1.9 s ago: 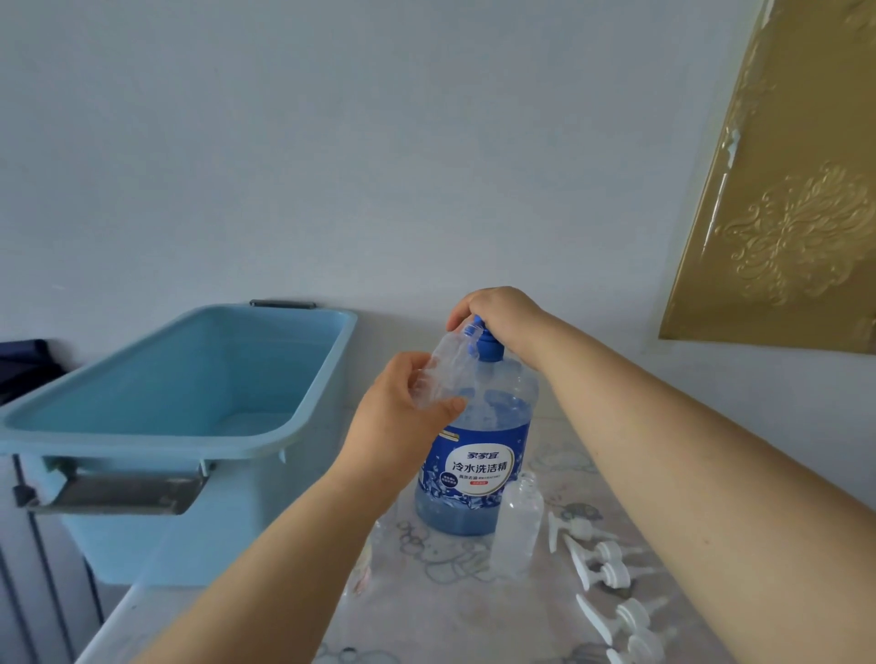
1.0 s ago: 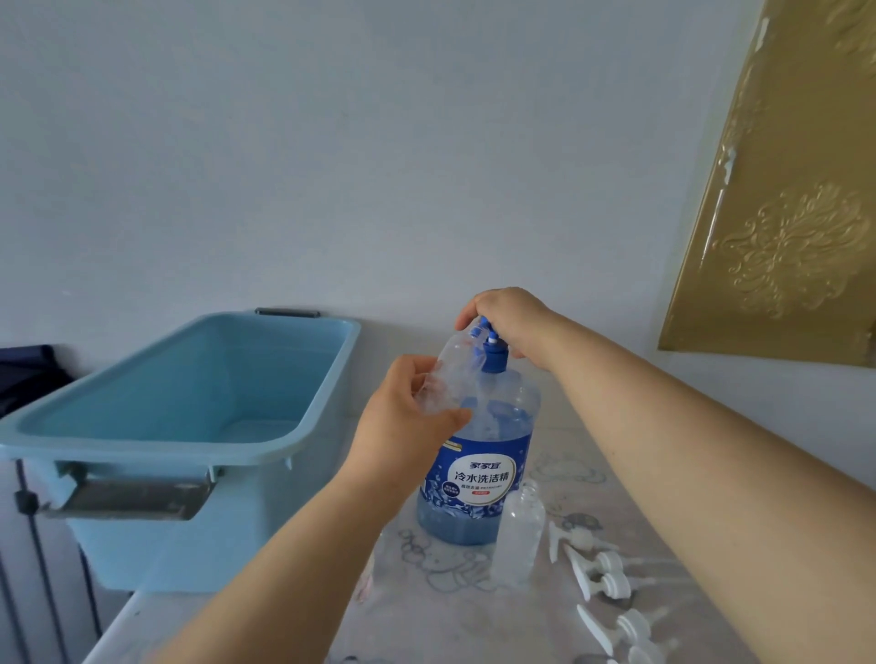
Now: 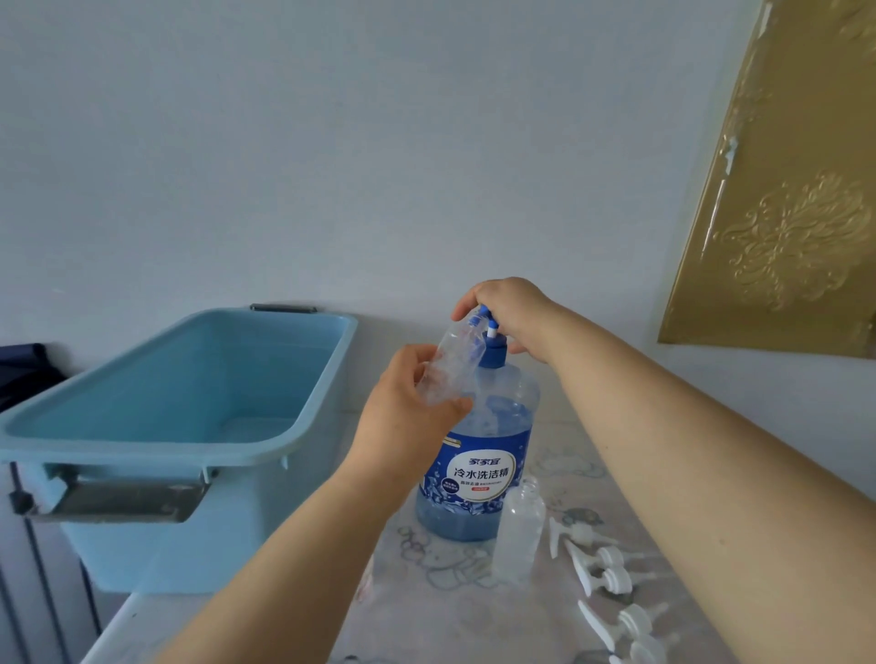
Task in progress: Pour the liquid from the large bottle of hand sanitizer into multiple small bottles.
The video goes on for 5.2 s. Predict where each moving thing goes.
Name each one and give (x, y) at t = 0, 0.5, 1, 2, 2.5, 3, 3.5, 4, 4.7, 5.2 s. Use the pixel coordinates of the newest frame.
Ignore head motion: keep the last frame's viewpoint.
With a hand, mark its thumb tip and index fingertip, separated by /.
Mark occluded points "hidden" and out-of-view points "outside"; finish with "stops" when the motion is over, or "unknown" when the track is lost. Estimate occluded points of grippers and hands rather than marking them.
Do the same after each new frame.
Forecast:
small clear plastic bottle: (452, 361) (451, 358) (447, 373) (447, 356) (448, 366) (447, 379) (453, 366) (449, 361) (452, 362) (450, 377)
right hand: (475, 325)/(463, 317) (471, 307)/(457, 310) (462, 323)/(452, 327) (475, 328)/(487, 322) (469, 315)/(460, 323) (463, 328)/(461, 335) (474, 319)/(473, 328) (472, 312)/(464, 322) (472, 304)/(460, 316) (471, 325)/(458, 335)

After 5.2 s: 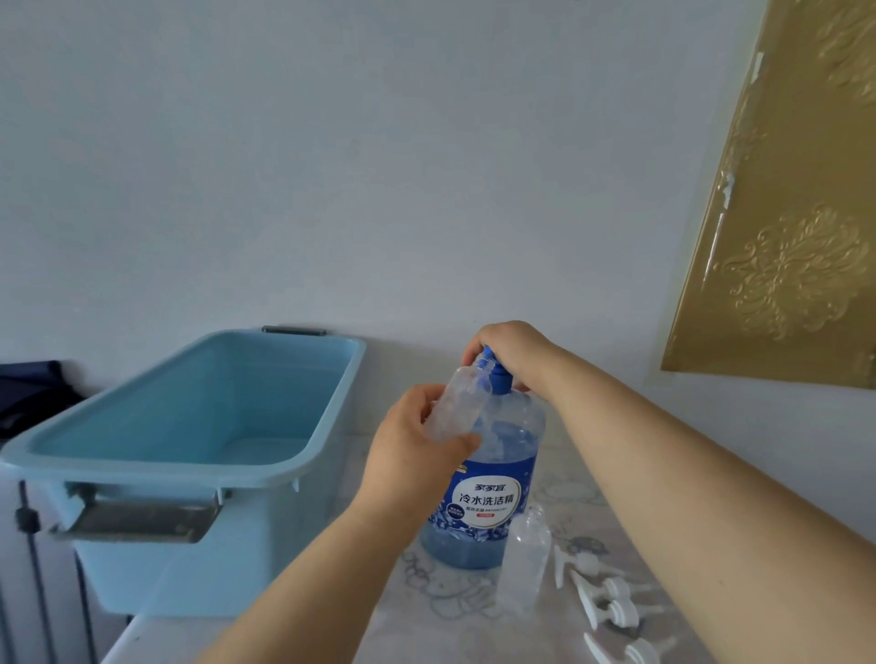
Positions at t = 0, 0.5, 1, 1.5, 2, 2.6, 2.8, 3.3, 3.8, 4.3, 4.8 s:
small clear plastic bottle: (458, 403) (462, 399) (460, 390) (457, 404) (460, 405) (461, 396) (459, 406) (463, 395) (461, 398) (460, 399) (469, 430)
left hand: (477, 432)/(462, 397) (481, 429)/(466, 396) (484, 418)/(464, 383) (479, 431)/(459, 397) (480, 433)/(460, 401) (483, 423)/(464, 391) (479, 431)/(459, 400) (486, 423)/(466, 393) (483, 424)/(465, 393) (484, 423)/(465, 392) (504, 461)/(483, 419)
right hand: (479, 350)/(466, 360) (479, 344)/(469, 353) (482, 330)/(471, 340) (483, 347)/(474, 352) (483, 349)/(477, 353) (486, 349)/(486, 356) (482, 356)/(481, 363) (485, 347)/(491, 351) (484, 337)/(476, 345) (481, 308)/(472, 328) (547, 287)/(535, 322)

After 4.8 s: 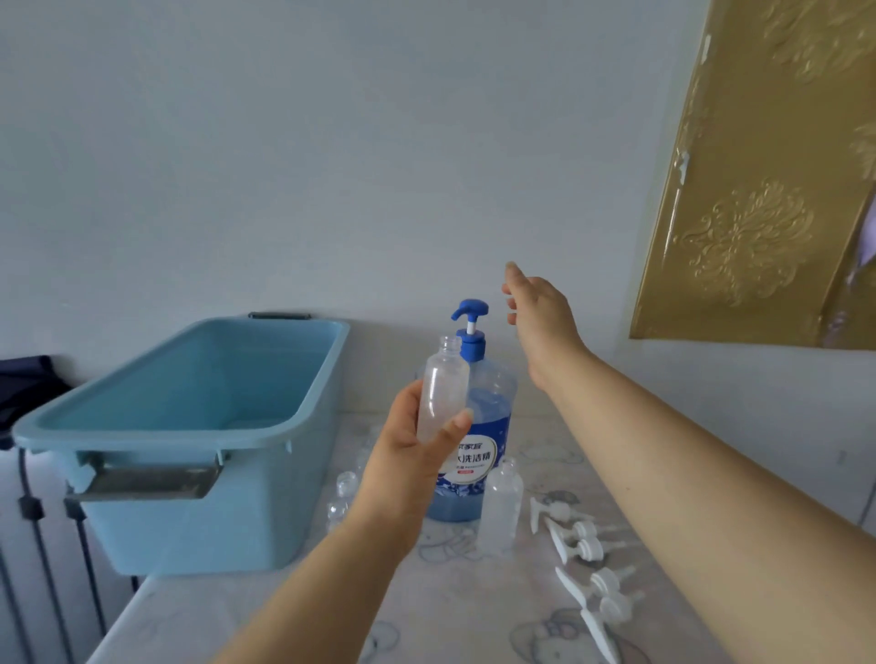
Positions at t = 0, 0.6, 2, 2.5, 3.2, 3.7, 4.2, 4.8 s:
small clear plastic bottle: (443, 392) (458, 506) (466, 526) stops
small clear plastic bottle: (342, 509) (342, 509) (356, 524) (402, 448) (432, 371) (428, 363) stops
left hand: (475, 417)/(457, 383) (483, 532)/(470, 488) (364, 571)/(334, 518) (424, 479)/(392, 426) (445, 385)/(426, 348) (447, 376)/(423, 342) (443, 378)/(420, 338) (446, 375)/(426, 345)
right hand: (512, 263)/(505, 296) (544, 423)/(544, 429) (354, 536)/(372, 517) (408, 437)/(416, 439) (445, 288)/(448, 288) (446, 316)/(432, 319) (459, 306)/(428, 312) (461, 313)/(429, 318)

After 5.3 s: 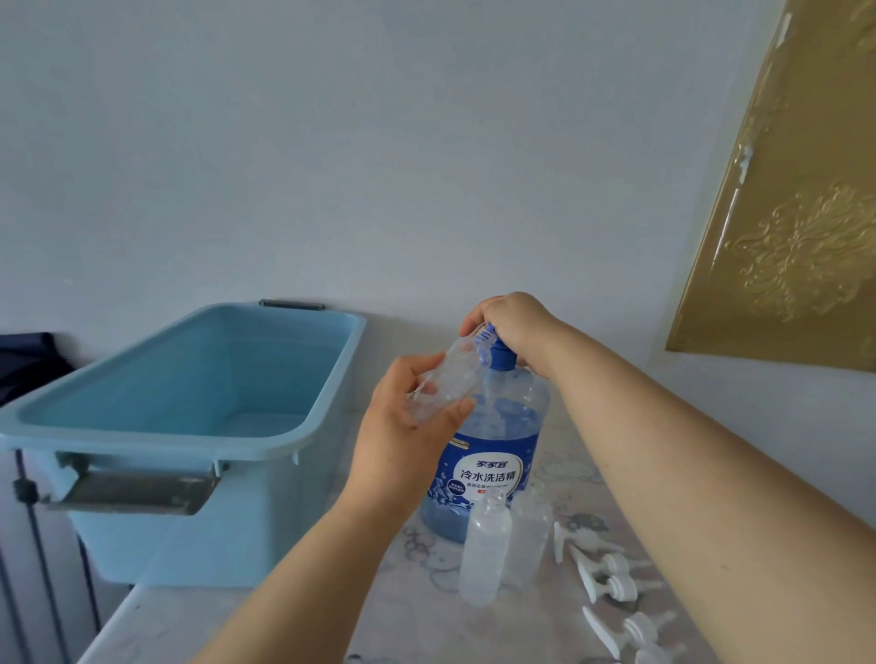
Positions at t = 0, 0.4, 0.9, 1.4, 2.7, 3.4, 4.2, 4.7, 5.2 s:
small clear plastic bottle: (450, 375) (454, 363) (454, 354) (452, 368) (456, 368) (456, 363) (457, 355) (454, 372) (457, 368)
left hand: (472, 392)/(452, 361) (476, 379)/(457, 350) (474, 368)/(459, 340) (474, 379)/(459, 352) (480, 372)/(464, 354) (478, 369)/(463, 348) (476, 364)/(464, 339) (475, 381)/(463, 359) (479, 374)/(466, 354)

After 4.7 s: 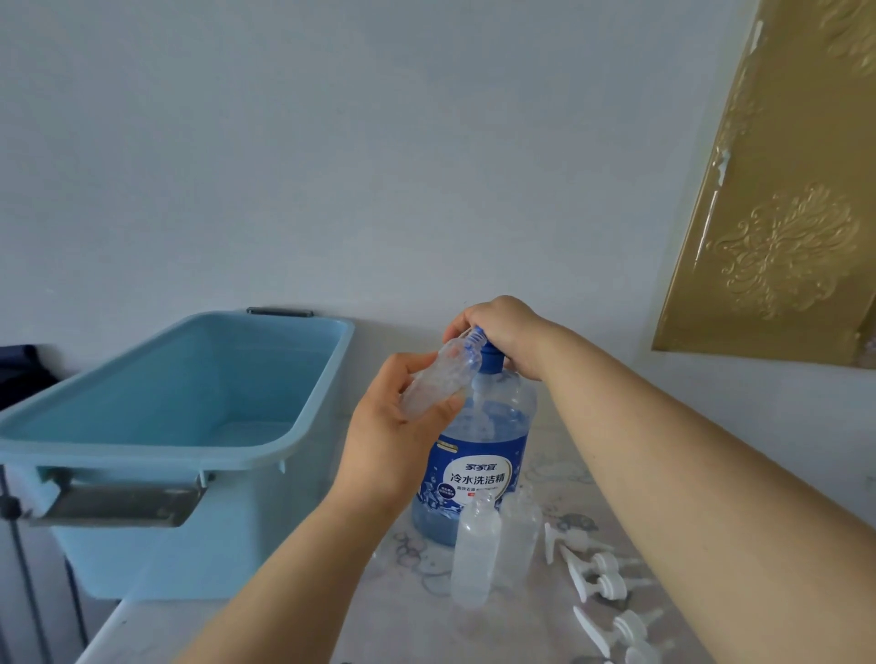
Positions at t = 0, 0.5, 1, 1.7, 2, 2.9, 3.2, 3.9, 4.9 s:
small clear plastic bottle: (441, 376) (443, 372) (445, 357) (445, 359) (442, 378) (445, 360) (445, 366) (445, 368) (444, 379)
left hand: (461, 384)/(449, 363) (465, 377)/(452, 359) (468, 361)/(454, 344) (465, 364)/(452, 346) (462, 383)/(449, 365) (465, 369)/(451, 351) (461, 372)/(450, 356) (464, 373)/(450, 356) (461, 389)/(448, 369)
right hand: (465, 336)/(447, 342) (474, 328)/(452, 335) (474, 317)/(449, 324) (471, 317)/(451, 327) (469, 334)/(452, 344) (471, 327)/(449, 333) (473, 328)/(455, 336) (471, 329)/(450, 336) (470, 337)/(451, 348)

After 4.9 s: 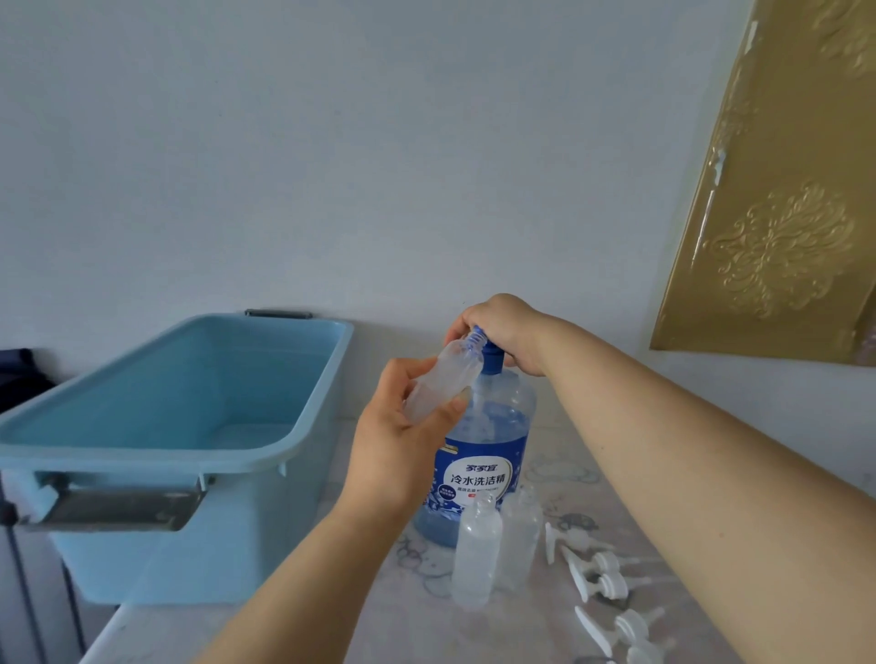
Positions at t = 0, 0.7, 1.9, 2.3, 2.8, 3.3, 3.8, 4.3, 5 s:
small clear plastic bottle: (445, 379) (445, 379) (446, 384) (448, 383) (445, 395) (448, 385) (433, 446) (432, 532) (436, 549)
left hand: (462, 389)/(449, 369) (461, 390)/(448, 369) (471, 400)/(444, 372) (471, 399)/(448, 368) (468, 411)/(442, 376) (470, 403)/(450, 371) (463, 478)/(450, 427) (456, 565)/(447, 521) (372, 559)/(338, 511)
right hand: (470, 337)/(451, 348) (470, 339)/(451, 347) (467, 319)/(453, 326) (461, 317)/(449, 322) (465, 330)/(449, 338) (465, 272)/(459, 307) (529, 297)/(517, 308) (523, 420)/(514, 415) (466, 456)/(451, 446)

